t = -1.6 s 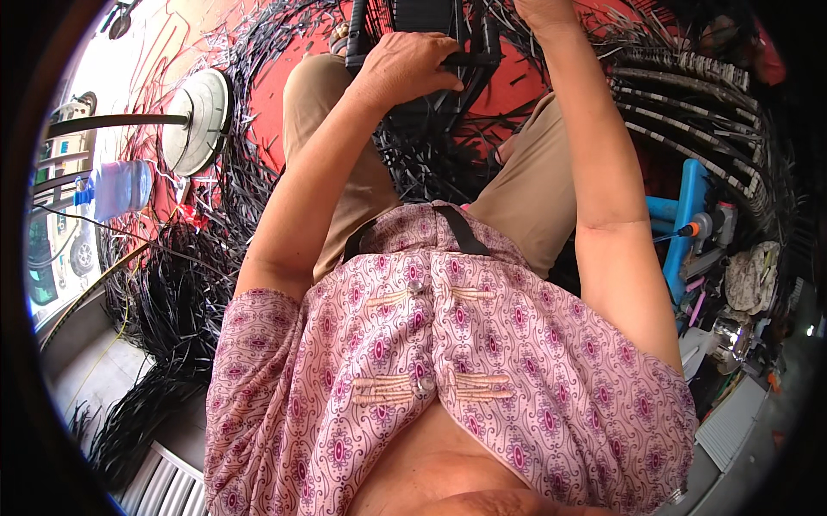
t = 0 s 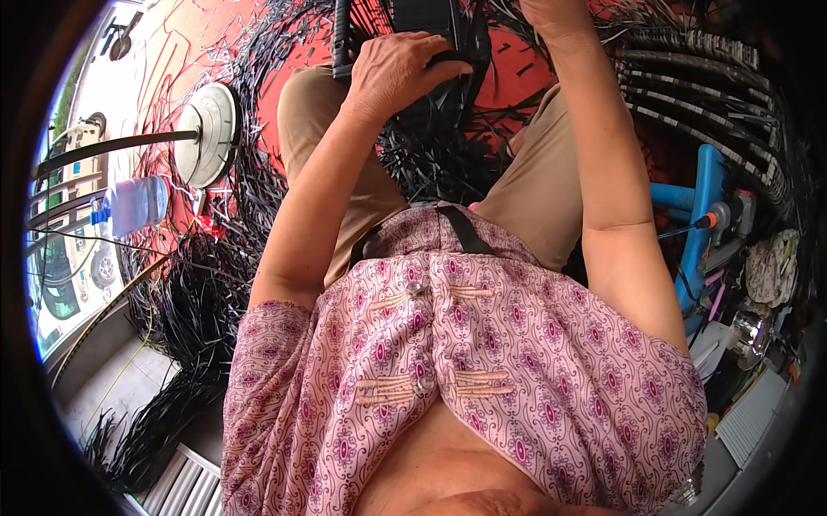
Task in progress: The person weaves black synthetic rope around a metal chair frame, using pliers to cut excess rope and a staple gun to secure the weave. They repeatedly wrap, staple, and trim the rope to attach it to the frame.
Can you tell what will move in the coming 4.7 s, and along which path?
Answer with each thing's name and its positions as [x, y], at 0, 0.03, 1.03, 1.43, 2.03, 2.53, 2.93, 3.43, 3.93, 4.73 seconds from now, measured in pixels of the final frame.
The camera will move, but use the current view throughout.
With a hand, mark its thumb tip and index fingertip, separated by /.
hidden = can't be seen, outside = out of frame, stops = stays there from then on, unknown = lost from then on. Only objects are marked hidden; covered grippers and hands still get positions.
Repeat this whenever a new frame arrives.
black metal chair frame with woven panel: [413, 18] [414, 18] [411, 20] [408, 6] [410, 12] [400, 8] [381, 2] [391, 11] outside outside
black synthetic rope strip: hidden hidden hidden [446, 18] [446, 52] [446, 85] [454, 96] [413, 43] outside [430, 21]
left hand: [469, 69]/[446, 50] [468, 69]/[444, 50] [464, 69]/[435, 51] [461, 71]/[433, 54] [461, 82]/[472, 55] [449, 72]/[467, 54] [448, 72]/[461, 62] [458, 67]/[454, 42] [476, 79]/[488, 59] [483, 88]/[485, 59]
right hand: outside outside outside outside [413, 48]/[425, 57] [499, 80]/[506, 61] [456, 37]/[448, 29] [444, 0]/[451, 8] [442, 46]/[451, 54] [436, 48]/[449, 57]

